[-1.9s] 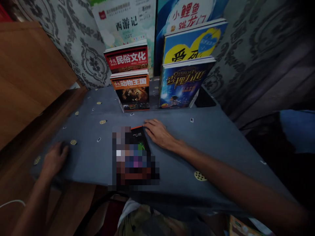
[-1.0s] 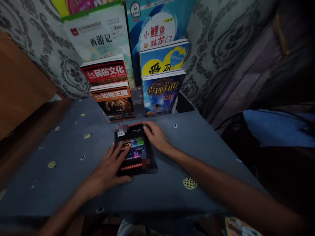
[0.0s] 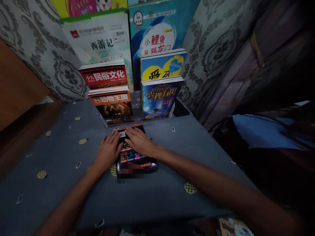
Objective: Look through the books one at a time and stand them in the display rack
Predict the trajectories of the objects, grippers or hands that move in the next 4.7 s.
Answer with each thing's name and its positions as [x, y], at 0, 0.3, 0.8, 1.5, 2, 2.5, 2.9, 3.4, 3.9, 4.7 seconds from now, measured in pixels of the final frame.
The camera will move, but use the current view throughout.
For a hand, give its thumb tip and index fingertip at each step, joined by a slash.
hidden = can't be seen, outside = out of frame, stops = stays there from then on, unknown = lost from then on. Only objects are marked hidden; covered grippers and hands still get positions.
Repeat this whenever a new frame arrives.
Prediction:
red and black Great Wall book (名胜典故): [135, 151] [135, 150] [132, 149] [134, 147] [134, 148] [134, 149] [132, 150] [132, 150] [134, 153] [140, 183]
left hand: [121, 143]/[122, 135] [120, 142]/[121, 134] [137, 137]/[140, 130] [145, 173]/[160, 170] [127, 144]/[133, 138] [114, 136]/[122, 132] [113, 136]/[122, 132] [114, 136]/[122, 132] [115, 141]/[123, 135] [118, 178]/[127, 165]
right hand: [125, 139]/[123, 132] [142, 135]/[137, 126] [146, 131]/[138, 124] [143, 134]/[139, 125] [143, 134]/[138, 128] [118, 150]/[112, 148] [123, 173]/[112, 172] [133, 196]/[121, 180] [150, 192]/[139, 166] [175, 207]/[161, 192]

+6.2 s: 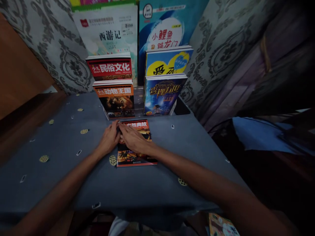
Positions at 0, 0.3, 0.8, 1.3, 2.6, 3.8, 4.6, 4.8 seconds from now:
left hand: [119, 133]/[121, 121] [121, 131]/[122, 122] [131, 130]/[137, 126] [145, 156]/[157, 155] [122, 132]/[124, 125] [115, 127]/[119, 120] [135, 163]/[130, 154] [134, 165]/[131, 154]
right hand: [122, 136]/[118, 126] [136, 132]/[132, 123] [147, 123]/[142, 117] [147, 124]/[141, 118] [150, 140]/[142, 132] [124, 177]/[110, 175] [153, 134]/[148, 129] [155, 134]/[150, 132]

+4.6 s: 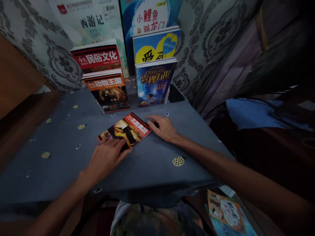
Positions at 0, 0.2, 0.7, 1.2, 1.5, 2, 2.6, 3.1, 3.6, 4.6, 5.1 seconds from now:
red and black Great Wall book (名胜典故): [125, 132] [125, 132] [125, 132] [127, 133] [126, 134] [128, 131] [128, 132] [127, 134] [124, 136] [119, 134] [119, 134]
left hand: [132, 150]/[127, 143] [132, 152]/[128, 143] [125, 145]/[127, 141] [125, 147]/[128, 149] [144, 140]/[139, 137] [141, 133]/[136, 136] [141, 133]/[137, 136] [143, 138]/[139, 138] [110, 144]/[114, 139] [118, 159]/[122, 149] [117, 154]/[120, 148]
right hand: [148, 122]/[143, 119] [150, 121]/[145, 121] [154, 117]/[149, 117] [152, 118]/[147, 116] [156, 115]/[151, 116] [159, 113]/[152, 113] [160, 116]/[150, 114] [151, 126]/[149, 131] [139, 135]/[134, 128] [134, 134]/[126, 130] [132, 145]/[122, 143]

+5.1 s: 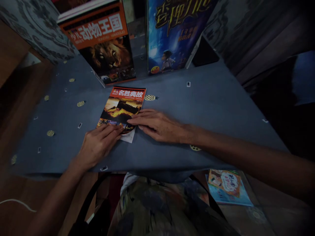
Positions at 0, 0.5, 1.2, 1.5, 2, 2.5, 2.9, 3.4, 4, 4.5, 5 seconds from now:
red and black Great Wall book (名胜典故): [122, 112] [121, 110] [120, 114] [122, 115] [122, 116] [121, 116] [123, 119] [131, 120] [122, 116] [124, 94] [124, 98]
left hand: [120, 136]/[124, 129] [121, 140]/[125, 131] [120, 103]/[120, 94] [121, 99]/[122, 90] [121, 99]/[121, 90] [113, 96]/[116, 88] [111, 96]/[113, 93] [115, 94]/[118, 89] [102, 85]/[105, 82] [96, 85]/[111, 85] [108, 98]/[113, 95]
right hand: [139, 126]/[126, 123] [136, 142]/[122, 141] [135, 151]/[123, 150] [129, 138]/[120, 128] [128, 125]/[130, 99] [127, 138]/[128, 106] [129, 129]/[129, 103] [138, 100]/[140, 87] [136, 128]/[135, 124] [140, 104]/[134, 102] [145, 102]/[134, 92]

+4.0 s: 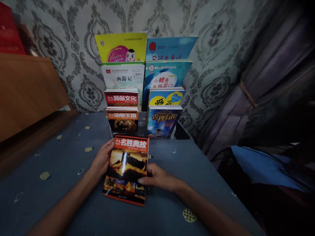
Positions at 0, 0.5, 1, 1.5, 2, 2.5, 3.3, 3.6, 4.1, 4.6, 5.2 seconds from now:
red and black Great Wall book (名胜典故): [127, 168] [133, 152] [132, 154] [132, 153] [133, 151] [134, 151] [121, 133] [120, 126] [126, 117] stops
left hand: [118, 142]/[120, 139] [118, 143]/[124, 142] [121, 152]/[122, 148] [124, 153]/[122, 144] [121, 157]/[122, 153] [121, 159]/[121, 152] [112, 142]/[112, 138] [112, 131]/[110, 126] [115, 120]/[113, 116] [115, 121]/[113, 118] [115, 124]/[113, 121]
right hand: [139, 181]/[136, 179] [144, 163]/[138, 158] [146, 162]/[139, 152] [148, 160]/[143, 153] [150, 158]/[145, 153] [150, 159]/[145, 158] [137, 136]/[134, 133] [135, 128]/[131, 126] [139, 119]/[137, 117] [139, 121]/[135, 118] [139, 122]/[136, 121]

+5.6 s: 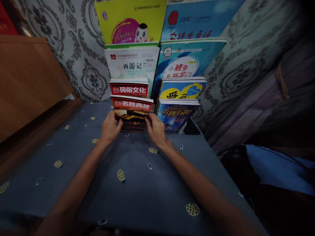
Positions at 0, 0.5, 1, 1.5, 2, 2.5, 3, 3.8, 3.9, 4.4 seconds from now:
left hand: [120, 119]/[119, 118] [122, 112]/[115, 94] [119, 110]/[118, 94] [115, 110]/[119, 95] [117, 112]/[120, 98] [119, 112]/[112, 98] unknown
right hand: [147, 119]/[143, 116] [146, 119]/[143, 119] [145, 121]/[143, 121] [146, 122]/[144, 115] [146, 123]/[144, 115] [145, 125]/[145, 118] [143, 124]/[143, 115] [140, 116]/[146, 101] stops

